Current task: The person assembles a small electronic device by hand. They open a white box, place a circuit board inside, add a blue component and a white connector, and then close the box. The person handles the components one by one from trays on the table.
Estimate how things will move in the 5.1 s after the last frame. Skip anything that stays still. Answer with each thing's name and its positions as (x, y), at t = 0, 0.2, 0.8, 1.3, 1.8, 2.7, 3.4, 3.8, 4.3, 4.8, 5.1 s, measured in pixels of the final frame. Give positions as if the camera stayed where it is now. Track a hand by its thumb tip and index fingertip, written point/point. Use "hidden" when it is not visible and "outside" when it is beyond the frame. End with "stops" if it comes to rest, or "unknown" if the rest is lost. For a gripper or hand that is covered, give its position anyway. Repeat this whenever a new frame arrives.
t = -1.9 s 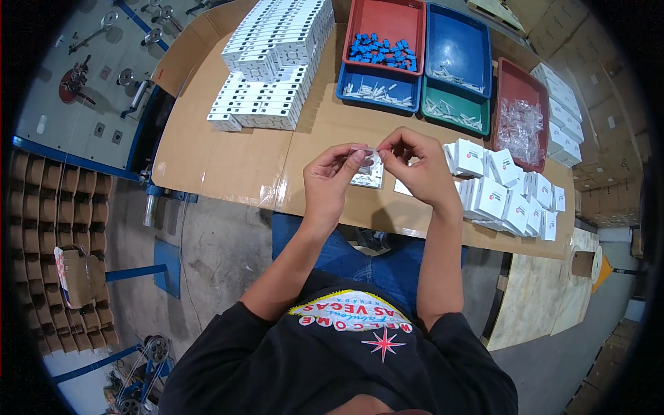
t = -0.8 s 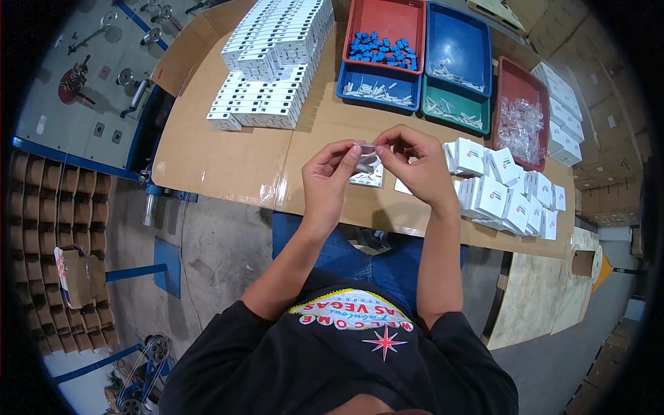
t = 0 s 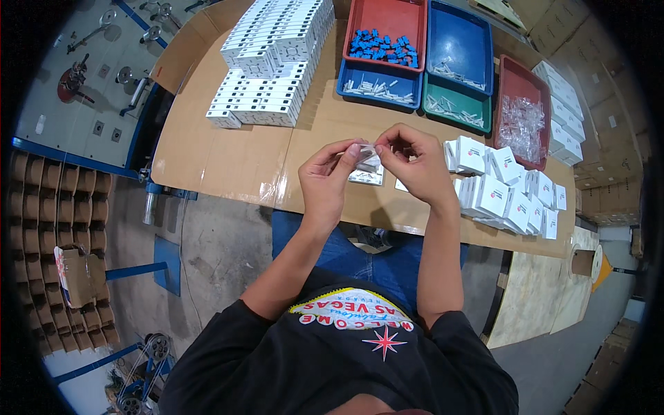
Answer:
left hand: (352, 148)/(358, 140) (353, 149)/(357, 141) (356, 151)/(356, 143) (361, 151)/(361, 144) (362, 151)/(362, 144) (357, 152)/(360, 150) (348, 143)/(360, 142) (354, 146)/(357, 137) (356, 150)/(366, 150) (360, 161)/(360, 150) (367, 168)/(364, 145)

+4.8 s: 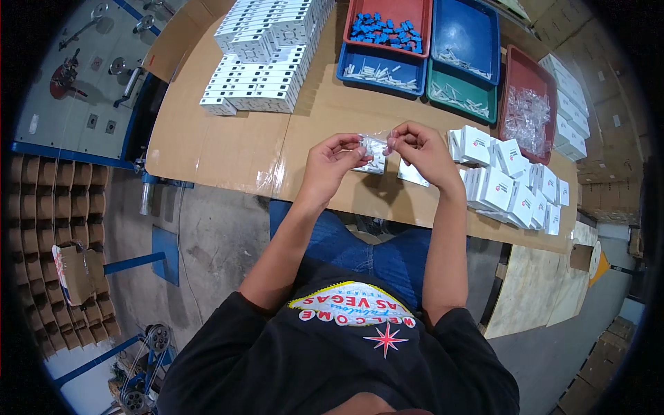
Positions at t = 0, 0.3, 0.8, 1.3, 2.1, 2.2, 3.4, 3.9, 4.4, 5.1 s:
small clear plastic bag of parts: (375, 147) (373, 148) (365, 183) (365, 156) (362, 158) stops
left hand: (361, 150)/(361, 138) (369, 157)/(366, 132) (358, 189)/(361, 175) (360, 162)/(358, 152) (354, 159)/(354, 152) (354, 158)/(354, 152) (349, 161)/(355, 157) (350, 159)/(350, 154) stops
right hand: (393, 141)/(390, 141) (390, 144)/(380, 138) (375, 192)/(373, 184) (376, 161)/(374, 156) (374, 164)/(375, 159) (373, 164)/(375, 159) (369, 165)/(372, 164) stops

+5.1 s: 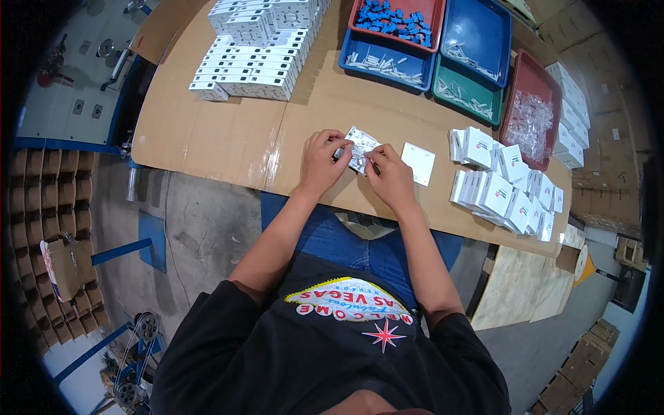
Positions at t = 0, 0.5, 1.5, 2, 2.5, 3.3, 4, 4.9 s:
small blue connector: hidden hidden hidden hidden (416, 26) (427, 74) (396, 127) (358, 142)
left hand: (348, 150)/(349, 143) (348, 149)/(349, 140) (343, 142)/(339, 130) (339, 142)/(333, 127) (345, 141)/(336, 128) (357, 154)/(342, 128) (357, 174)/(346, 134) (362, 177)/(352, 135)
right hand: (369, 162)/(368, 157) (373, 158)/(374, 152) (394, 153)/(394, 148) (402, 130)/(404, 119) (413, 38)/(410, 27) (431, 84)/(431, 59) (395, 137)/(398, 119) (358, 150)/(363, 136)

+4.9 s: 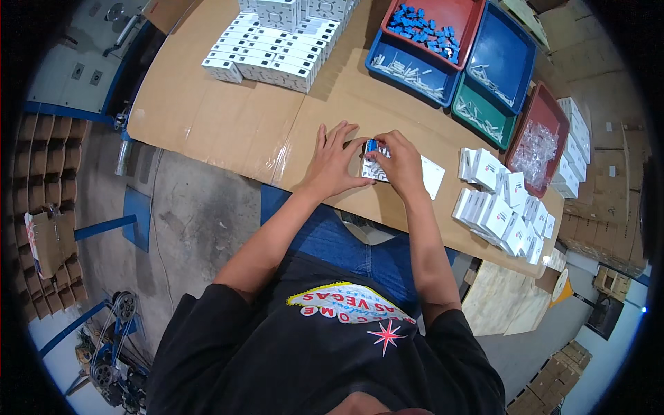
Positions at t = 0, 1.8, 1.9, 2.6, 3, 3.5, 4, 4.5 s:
small clear plastic bag of parts: (382, 163) (382, 163) (382, 163) (382, 163) (368, 150) (374, 166) (384, 175) (385, 176)
white plastic box base: (378, 161) (377, 160) (377, 161) (382, 160) (369, 147) (375, 165) (385, 172) (387, 174)
white square lid with logo: (430, 176) (430, 176) (430, 176) (427, 176) (423, 177) (450, 184) (454, 193) (460, 192)
small blue connector: (371, 146) (371, 146) (371, 147) (369, 146) (350, 130) (358, 142) (366, 151) (369, 150)
left hand: (370, 182)/(367, 138) (371, 180)/(365, 137) (371, 180)/(365, 138) (369, 180)/(365, 136) (365, 170)/(348, 123) (356, 149)/(370, 149) (356, 147)/(383, 147) (361, 147)/(393, 142)
right hand: (371, 155)/(377, 141) (373, 154)/(374, 143) (373, 153)/(374, 143) (422, 179)/(443, 168) (419, 179)/(446, 164) (460, 176)/(444, 150) (475, 182)/(442, 151) (481, 191)/(454, 151)

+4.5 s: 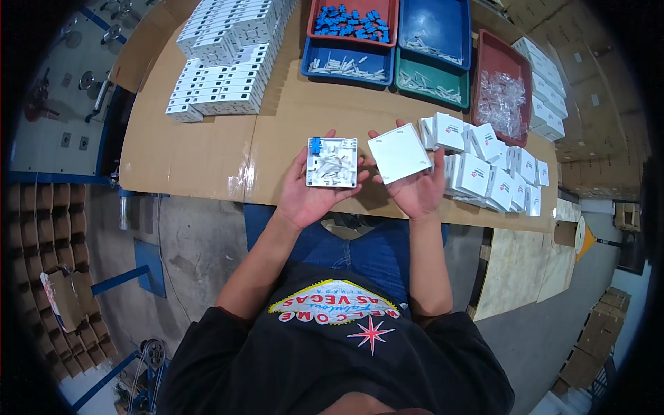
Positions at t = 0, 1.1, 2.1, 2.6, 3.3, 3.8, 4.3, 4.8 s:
white plastic box base: (332, 162) (337, 165) (339, 161) (313, 148) (307, 144) (342, 162) (346, 167) (347, 176)
white square lid with logo: (399, 154) (347, 169) (340, 158) (316, 150) (313, 156) (345, 177) (348, 177) (349, 186)
small blue connector: (315, 146) (338, 150) hidden hidden (281, 132) (318, 161) (321, 171) (323, 180)
left hand: (306, 146)/(337, 133) (324, 156)/(355, 156) (327, 161)/(340, 150) (305, 155)/(318, 133) (311, 169)/(304, 129) (329, 181)/(328, 159) (328, 186)/(325, 158) (329, 193)/(330, 166)
right hand: (436, 151)/(399, 122) (340, 198)/(352, 143) (345, 181)/(365, 145) (321, 175)/(323, 183) (333, 177)/(341, 166) (362, 176)/(364, 152) (363, 182)/(365, 162) (362, 190)/(366, 165)

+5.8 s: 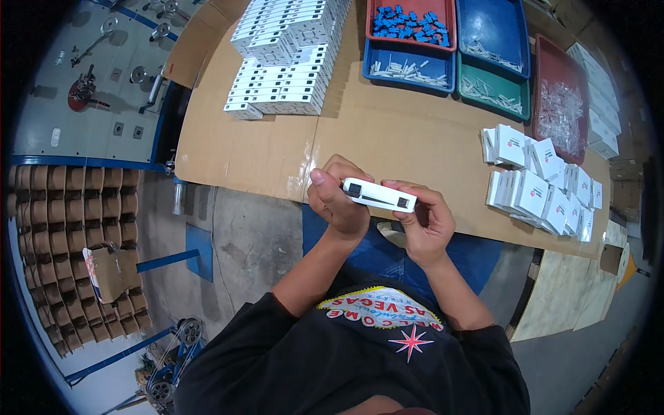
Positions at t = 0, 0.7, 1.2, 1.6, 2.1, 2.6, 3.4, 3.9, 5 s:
white plastic box base: (380, 193) (377, 197) (375, 191) (378, 195) (377, 197) (424, 172) (417, 182) (419, 188) (386, 154)
white square lid with logo: (378, 204) (376, 210) (373, 202) (376, 206) (375, 205) (419, 187) (418, 190) (418, 195) (386, 152)
small blue connector: (354, 191) (351, 191) (350, 184) (353, 189) (352, 191) (407, 170) hidden hidden hidden
left hand: (312, 175)/(362, 185) (310, 172)/(357, 187) (314, 164)/(358, 182) (314, 166)/(360, 187) (316, 168)/(360, 189) (397, 179)/(401, 172) (413, 197)/(417, 172) (411, 199)/(419, 176) (371, 158)/(375, 151)
right hand: (393, 212)/(401, 189) (380, 218)/(391, 188) (382, 214)/(391, 187) (381, 219)/(392, 189) (381, 214)/(391, 191) (437, 185)/(432, 163) (427, 193)/(432, 171) (429, 197)/(433, 180) (414, 177)/(428, 143)

